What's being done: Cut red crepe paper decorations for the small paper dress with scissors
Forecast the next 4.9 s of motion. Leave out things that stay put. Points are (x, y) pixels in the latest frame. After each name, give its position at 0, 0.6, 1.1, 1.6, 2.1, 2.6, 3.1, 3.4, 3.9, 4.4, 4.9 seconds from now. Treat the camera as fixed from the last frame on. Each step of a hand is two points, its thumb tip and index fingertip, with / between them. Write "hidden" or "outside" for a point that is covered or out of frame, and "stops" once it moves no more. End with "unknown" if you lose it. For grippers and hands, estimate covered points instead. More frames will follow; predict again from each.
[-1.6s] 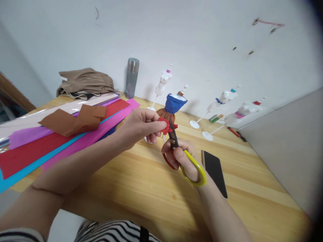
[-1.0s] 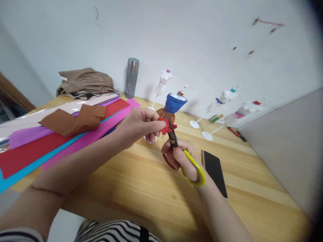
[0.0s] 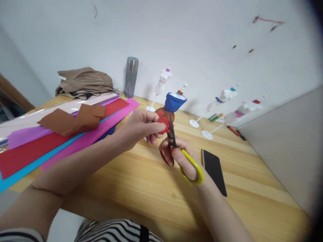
right hand: (172, 150)/(162, 152) (173, 150)/(162, 153) (173, 149)/(163, 155) (173, 150)/(164, 155) (173, 151)/(162, 153) (172, 151)/(165, 156) (172, 150)/(166, 158) (171, 149)/(165, 157) (173, 145)/(164, 153) stops

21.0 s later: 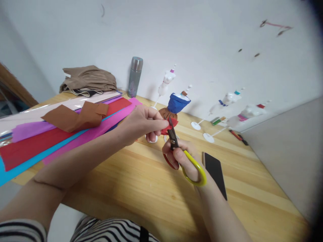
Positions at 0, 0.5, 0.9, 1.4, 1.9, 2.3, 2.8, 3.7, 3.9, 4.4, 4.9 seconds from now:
left hand: (168, 126)/(160, 130) (168, 126)/(162, 132) (166, 127)/(161, 131) (166, 127)/(159, 132) (166, 126)/(162, 131) (166, 127)/(162, 132) (167, 130)/(162, 135) (171, 132)/(164, 137) (172, 133)/(164, 137) (168, 127)/(163, 134) (168, 128)/(163, 135)

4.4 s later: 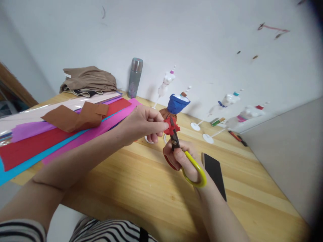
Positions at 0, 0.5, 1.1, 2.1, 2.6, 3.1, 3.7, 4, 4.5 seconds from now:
left hand: (167, 127)/(162, 134) (167, 128)/(163, 135) (168, 131)/(163, 137) (167, 133)/(160, 136) (169, 134)/(160, 137) (170, 132)/(162, 137) (168, 131)/(162, 135) stops

